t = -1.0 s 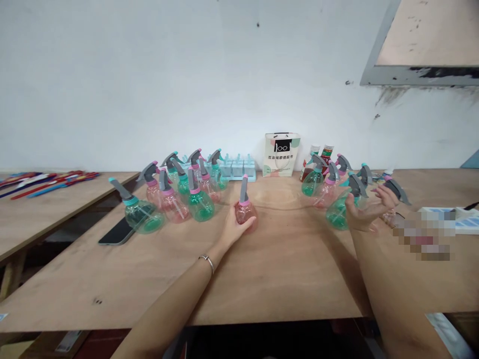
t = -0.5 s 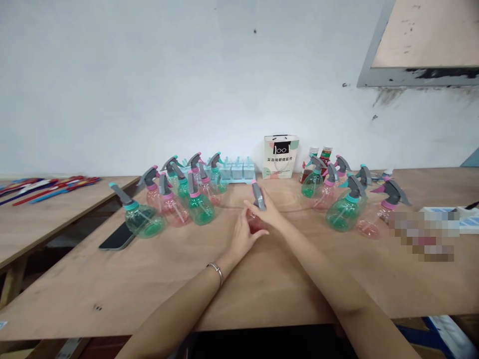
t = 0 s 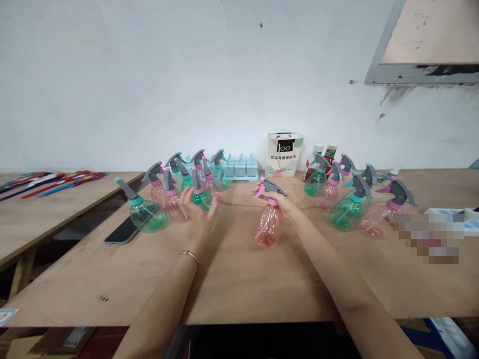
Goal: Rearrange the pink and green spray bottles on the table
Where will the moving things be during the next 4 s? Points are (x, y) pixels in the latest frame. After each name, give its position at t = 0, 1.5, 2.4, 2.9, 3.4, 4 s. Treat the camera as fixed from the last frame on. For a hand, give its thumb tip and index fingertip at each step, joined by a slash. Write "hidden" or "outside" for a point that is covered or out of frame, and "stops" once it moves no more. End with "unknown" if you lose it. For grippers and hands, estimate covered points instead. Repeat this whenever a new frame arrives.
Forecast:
pink spray bottle: (269, 219) (277, 222) (279, 221) (277, 217) (293, 201) (295, 177)
green spray bottle with pink collar: (201, 196) (241, 211) stops
left hand: (214, 198)/(193, 188) (248, 213)/(239, 200) stops
right hand: (262, 192)/(259, 185) (278, 180)/(270, 186) (284, 175)/(274, 182) (282, 175)/(274, 180) (290, 175)/(292, 172) (286, 184)/(302, 181)

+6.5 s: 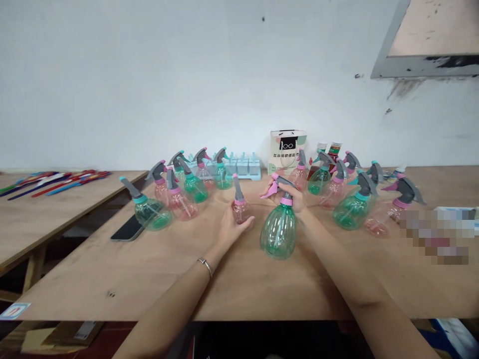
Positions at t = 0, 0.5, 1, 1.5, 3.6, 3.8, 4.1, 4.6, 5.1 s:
green spray bottle with pink collar: (280, 225) (281, 223) (283, 214) (308, 195) (305, 189) stops
pink spray bottle: (240, 207) (240, 208) (239, 208) (240, 208) (279, 224) (280, 226) (281, 225) (280, 224) (280, 228)
green spray bottle with teal collar: (223, 175) (223, 175) (223, 175) (223, 175) (232, 191) (235, 207) (233, 212) stops
left hand: (252, 217)/(238, 198) (251, 218)/(237, 199) (251, 217)/(237, 199) (251, 218)/(237, 200) (238, 189)/(230, 182) (242, 212)/(231, 195) (241, 219)/(228, 198) stops
right hand: (279, 185)/(273, 186) (279, 187)/(273, 188) (285, 178)/(280, 180) (308, 173)/(310, 172) (273, 190)/(265, 188) (272, 186)/(268, 188) (273, 184)/(267, 187) (271, 185)/(266, 189) (265, 188)/(262, 194)

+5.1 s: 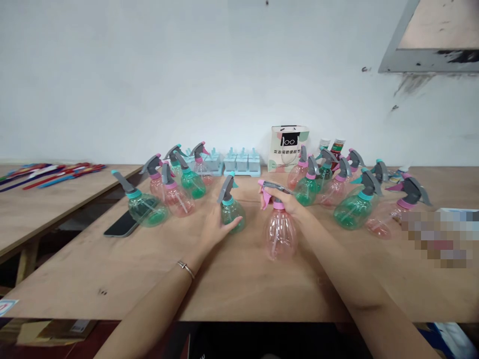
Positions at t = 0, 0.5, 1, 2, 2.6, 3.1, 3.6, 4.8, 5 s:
pink spray bottle: (280, 227) (312, 209) (321, 205) stops
green spray bottle with teal collar: (232, 210) (231, 210) (231, 211) (259, 219) (262, 221) (261, 223) (262, 224) (272, 176) (272, 173)
pink spray bottle: (177, 196) (177, 196) (177, 196) (173, 193) (220, 205) stops
left hand: (238, 216)/(227, 196) (239, 216)/(227, 196) (240, 216)/(229, 198) (188, 192)/(162, 183) (231, 211)/(217, 195) stops
right hand: (265, 185)/(262, 191) (312, 183)/(314, 182) (326, 182)/(343, 173) (262, 188)/(258, 183) (263, 179)/(263, 186) (263, 178)/(263, 187) (263, 178)/(260, 185) (267, 187)/(282, 178) (268, 181)/(284, 174)

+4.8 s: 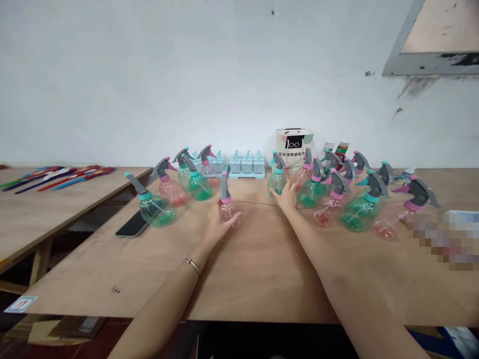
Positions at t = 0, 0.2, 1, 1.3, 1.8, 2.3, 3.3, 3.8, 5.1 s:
pink spray bottle: (228, 207) (229, 208) (253, 218) (266, 219) (265, 222) (265, 224) (265, 226) (279, 204) (286, 183)
green spray bottle with teal collar: (198, 182) (198, 182) (198, 182) (198, 182) (212, 188) (221, 210) (221, 209) (221, 209) (249, 226)
left hand: (238, 213)/(226, 196) (239, 214)/(226, 197) (263, 236)/(247, 208) (218, 193)/(206, 182) (219, 184)/(207, 179) (232, 212)/(216, 196) (232, 213)/(217, 196) (232, 213)/(217, 195) (254, 239)/(251, 214)
right hand: (272, 189)/(287, 180) (273, 184)/(289, 177) (240, 207)/(240, 183) (257, 194)/(252, 191) (254, 187)/(256, 199) (257, 185)/(255, 193) (253, 191)/(254, 199) (269, 180)/(272, 178) (236, 216)/(235, 195)

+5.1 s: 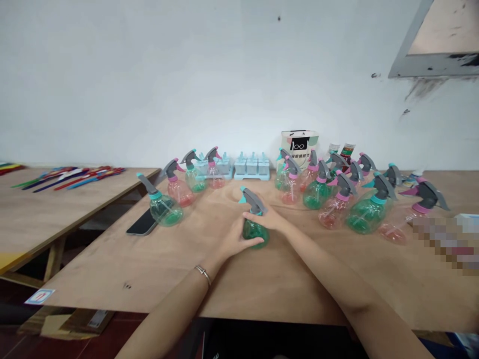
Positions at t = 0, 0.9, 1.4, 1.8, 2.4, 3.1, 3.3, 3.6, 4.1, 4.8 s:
green spray bottle with teal collar: (254, 225) (276, 223) (276, 231) (276, 228) (276, 226) (275, 226) (278, 223) (299, 204) (307, 202) (307, 202)
pink spray bottle: (214, 173) (223, 184) (228, 210) (229, 211) (231, 211) (232, 212) (232, 213) (230, 213) (230, 212) (240, 217)
left hand: (260, 239)/(256, 214) (228, 180)/(222, 178) (238, 218)/(229, 202) unknown
right hand: (242, 216)/(241, 195) (267, 196)/(258, 196) (265, 194)/(262, 197) (271, 190)/(268, 193) (270, 193)/(267, 195) (268, 191)/(267, 197) (269, 190)/(267, 190) (290, 181)/(294, 187) (304, 182)/(320, 166) (243, 216)/(255, 185)

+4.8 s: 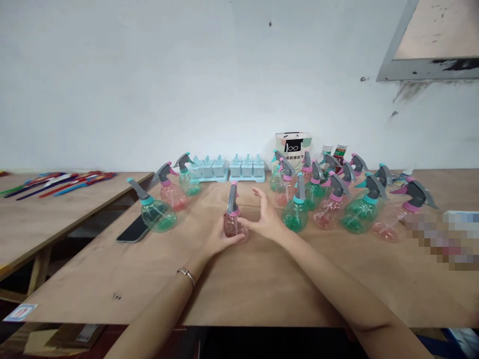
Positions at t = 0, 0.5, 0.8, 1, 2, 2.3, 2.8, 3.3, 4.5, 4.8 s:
pink spray bottle: (234, 221) (267, 243) (282, 245) (285, 245) (272, 238) (270, 235) (266, 232) (266, 219) (257, 177) (257, 177)
green spray bottle with teal collar: (156, 212) (156, 212) (162, 211) (198, 211) (220, 217) (221, 218) (221, 218) (221, 217) (224, 216) (238, 219)
left hand: (244, 233)/(237, 211) (188, 208)/(162, 197) (182, 205)/(153, 202) (211, 213)/(196, 200) (229, 224)/(222, 202) (228, 224)/(222, 202) (228, 224)/(221, 201) (228, 223)/(221, 199) (230, 223)/(222, 204) (246, 235)/(235, 211)
right hand: (237, 220)/(249, 188) (253, 206)/(245, 201) (271, 193)/(257, 190) (277, 194)/(259, 193) (268, 189)/(262, 192) (269, 187)/(262, 190) (269, 185)/(264, 188) (254, 199)/(259, 184) (239, 198)/(250, 186) (223, 206)/(229, 186)

